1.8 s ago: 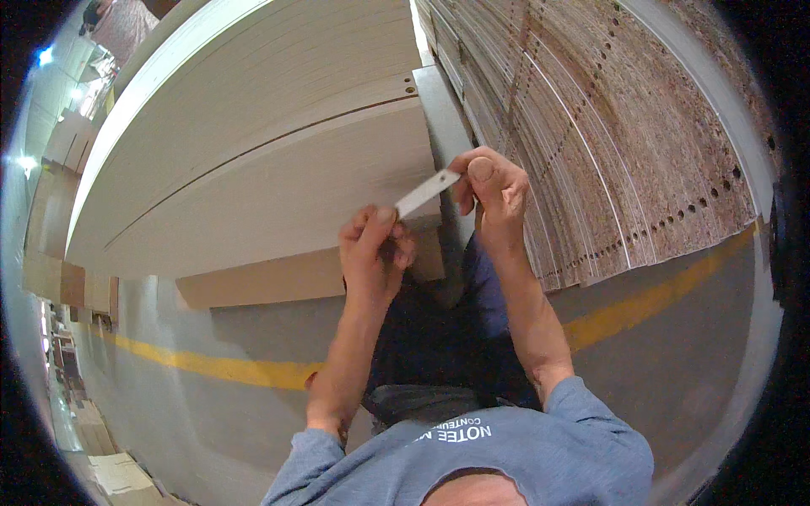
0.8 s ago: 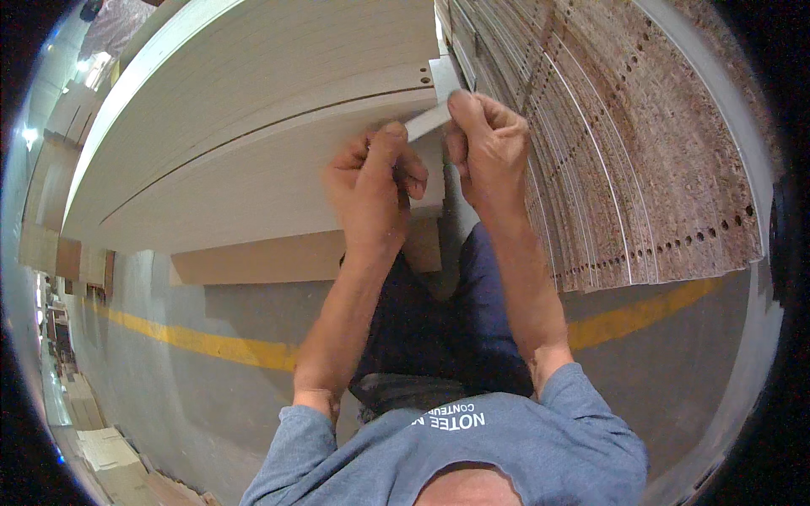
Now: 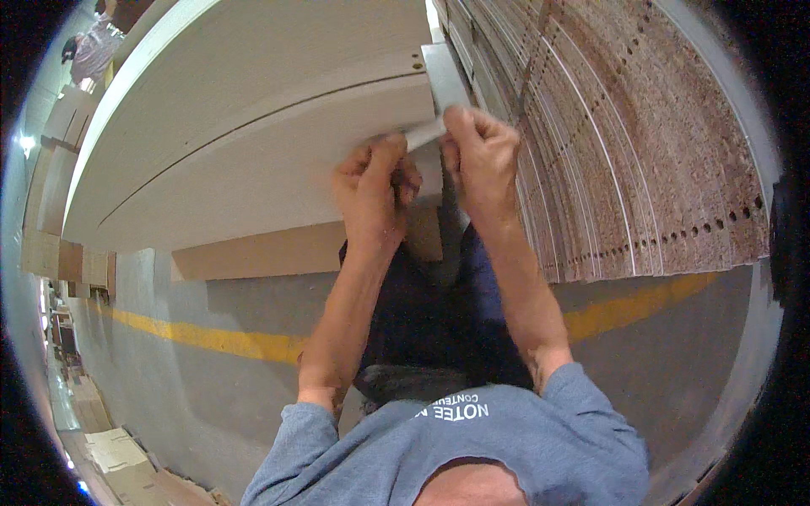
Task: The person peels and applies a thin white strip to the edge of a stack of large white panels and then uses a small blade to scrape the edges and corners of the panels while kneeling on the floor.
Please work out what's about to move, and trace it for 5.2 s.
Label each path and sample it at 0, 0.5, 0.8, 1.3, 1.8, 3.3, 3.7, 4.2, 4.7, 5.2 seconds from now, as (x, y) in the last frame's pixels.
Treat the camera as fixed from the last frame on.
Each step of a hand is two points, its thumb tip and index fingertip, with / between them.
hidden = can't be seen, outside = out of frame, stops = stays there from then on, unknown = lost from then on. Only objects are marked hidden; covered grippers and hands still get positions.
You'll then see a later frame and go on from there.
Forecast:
small silver utility blade: (425, 133) (428, 154) (416, 119) (428, 150) (437, 177) (436, 112) (444, 138) (439, 126) (423, 111) (423, 123)
left hand: (392, 131)/(397, 152) (398, 149)/(403, 168) (389, 140)/(396, 166) (403, 161)/(406, 183) (414, 184)/(418, 203) (418, 145)/(433, 172) (429, 165)/(443, 190) (423, 161)/(429, 187) (396, 134)/(396, 167) (415, 157)/(424, 183)
right hand: (451, 101)/(444, 138) (451, 124)/(446, 158) (446, 107)/(445, 143) (454, 134)/(452, 167) (457, 162)/(453, 183) (444, 72)/(442, 104) (455, 94)/(455, 131) (462, 87)/(453, 127) (453, 80)/(443, 121) (448, 92)/(446, 127)

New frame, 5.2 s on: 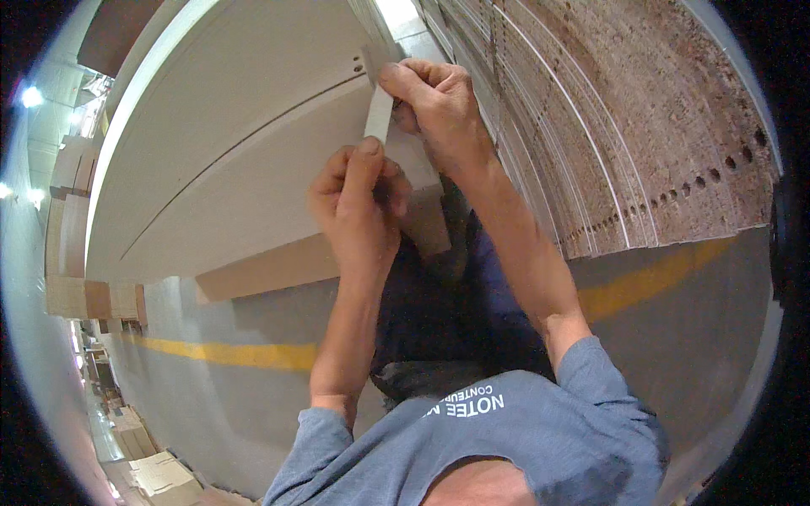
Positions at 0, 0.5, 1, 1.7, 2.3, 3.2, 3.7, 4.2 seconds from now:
small silver utility blade: (380, 113) (393, 141) (413, 164) (407, 163) (415, 167) (441, 155) (379, 218) (348, 224)
left hand: (375, 148)/(389, 173) (377, 164)/(382, 183) (395, 182)/(398, 201) (394, 185)/(399, 199) (408, 188)/(414, 205) (426, 175)/(429, 191) (376, 233)/(383, 246) (349, 242)/(358, 252)
right hand: (401, 77)/(408, 112) (411, 110)/(416, 144) (420, 132)/(425, 162) (426, 136)/(434, 166) (426, 140)/(434, 164) (461, 136)/(462, 163) (470, 135)/(480, 96) (427, 233)/(448, 188)

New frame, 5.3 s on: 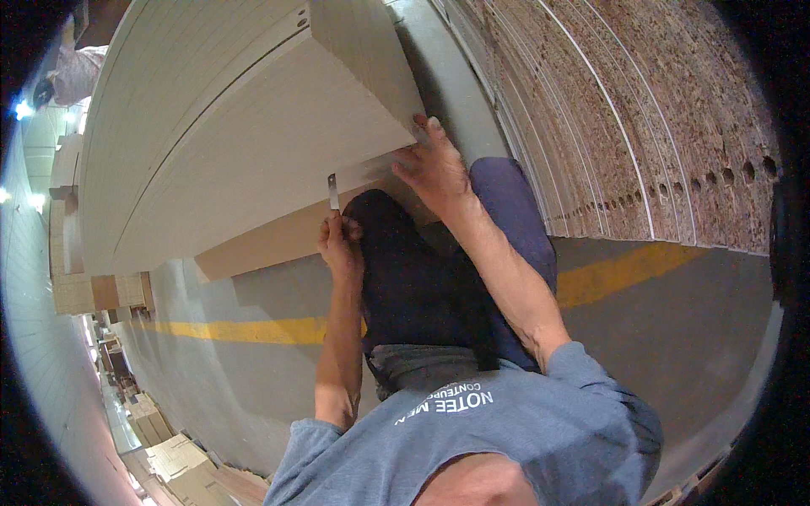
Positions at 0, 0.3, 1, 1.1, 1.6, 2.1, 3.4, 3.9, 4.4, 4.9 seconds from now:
small silver utility blade: (333, 194) (333, 193) (336, 192) (336, 194) (337, 194) (407, 176) (423, 164) (425, 177) (382, 200) (383, 199)
left hand: (334, 214)/(341, 223) (334, 213)/(341, 221) (335, 212)/(346, 221) (337, 214)/(347, 223) (336, 214)/(345, 220) (386, 195)/(390, 214) (411, 180)/(416, 190) (403, 185)/(405, 202) (371, 208)/(373, 223) (371, 209)/(373, 224)
right hand: (430, 127)/(415, 122) (422, 139)/(417, 124) (423, 134)/(428, 113) (401, 137)/(416, 95) (399, 128)/(397, 92) (424, 159)/(426, 179) (434, 145)/(439, 164) (431, 159)/(441, 174) (386, 123)/(402, 94) (381, 108)/(394, 73)

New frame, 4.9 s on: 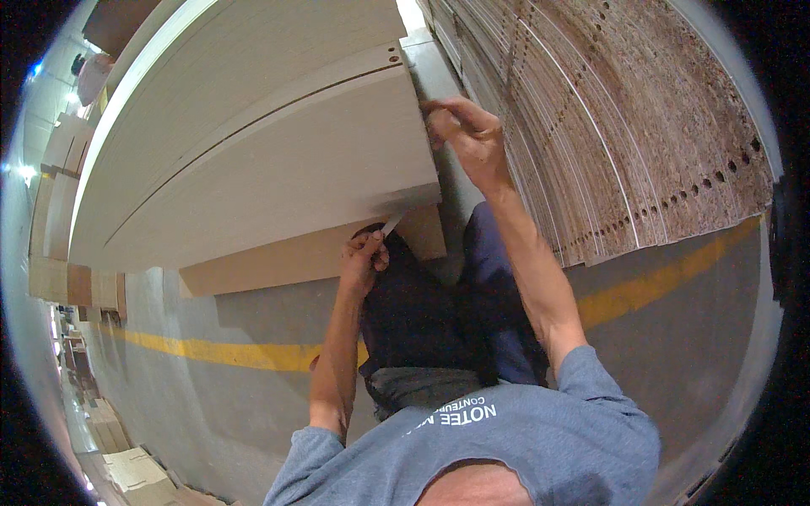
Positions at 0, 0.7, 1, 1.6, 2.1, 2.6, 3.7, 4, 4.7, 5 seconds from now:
small silver utility blade: (391, 224) (391, 223) (394, 215) (396, 86) (403, 99) (410, 110) (400, 108) (411, 90) (387, 77) (391, 87)
left hand: (379, 233)/(379, 247) (378, 234)/(378, 250) (372, 230)/(374, 249) (363, 103)/(368, 131) (366, 103)/(380, 134) (382, 121)/(405, 146) (367, 116)/(378, 138) (400, 111)/(414, 134) (357, 102)/(369, 131) (361, 108)/(371, 143)
right hand: (421, 131)/(430, 104) (381, 87)/(398, 51) (433, 70)/(423, 78) (420, 44)/(418, 91) (427, 57)/(425, 102) (424, 62)/(427, 101) (416, 61)/(415, 103) (413, 53)/(418, 90) (413, 47)/(412, 92) (413, 54)/(415, 96)

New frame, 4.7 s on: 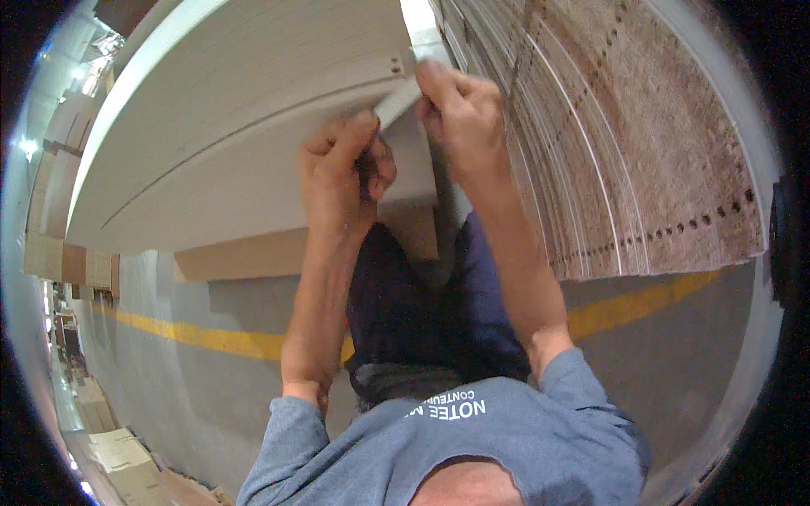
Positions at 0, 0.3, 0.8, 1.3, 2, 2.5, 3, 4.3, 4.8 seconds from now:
small silver utility blade: (399, 100) (401, 109) (405, 100) (411, 102) (425, 174) (429, 215) (370, 239) (360, 231) (372, 232)
left hand: (368, 122)/(377, 151) (371, 128)/(378, 162) (383, 135)/(402, 164) (401, 136)/(413, 158) (403, 178)/(404, 197) (410, 219)/(409, 239) (358, 248)/(363, 264) (354, 249)/(362, 263) (365, 248)/(376, 257)
right hand: (426, 72)/(421, 114) (425, 78)/(423, 118) (418, 73)/(420, 103) (422, 71)/(424, 104) (444, 139)/(436, 174) (445, 190)/(444, 209) (401, 97)/(403, 61) (433, 128)/(438, 92) (444, 98)/(444, 68)

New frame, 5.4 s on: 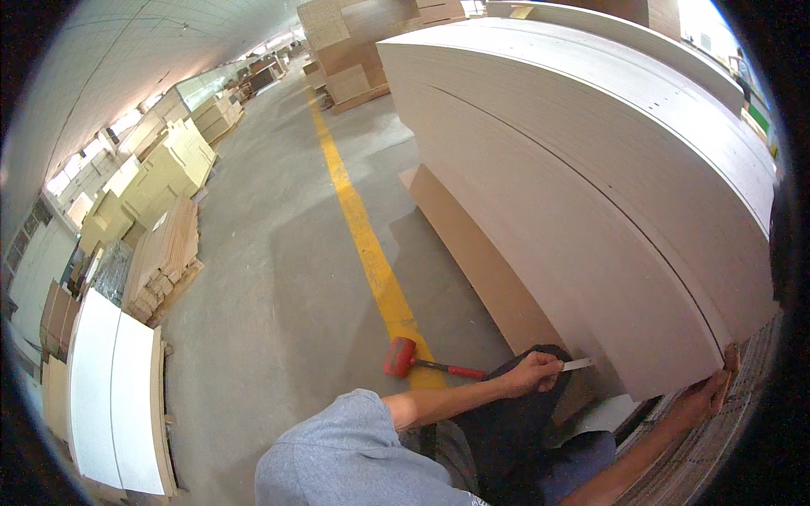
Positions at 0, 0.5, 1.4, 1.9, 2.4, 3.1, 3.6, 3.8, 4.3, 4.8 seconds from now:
small silver utility blade: (577, 364) (667, 393) (706, 369) (704, 374) (708, 371) (587, 323) (557, 310) (569, 355) (639, 385) (642, 392)
left hand: (563, 364)/(554, 377) (640, 385)/(621, 404) (694, 361)/(678, 383) (692, 370)/(676, 394) (692, 372)/(675, 401) (562, 329)/(553, 353) (543, 307)/(528, 326) (553, 341)/(533, 355) (628, 374)/(613, 385) (629, 392)/(614, 405)
right hand: (726, 372)/(732, 349) (720, 408)/(704, 389) (727, 361)/(704, 384) (726, 363)/(706, 382) (727, 362)/(706, 381) (664, 357)/(702, 343) (619, 399)/(638, 385) (619, 410)/(637, 395) (651, 394)/(631, 402) (652, 397)/(635, 409)

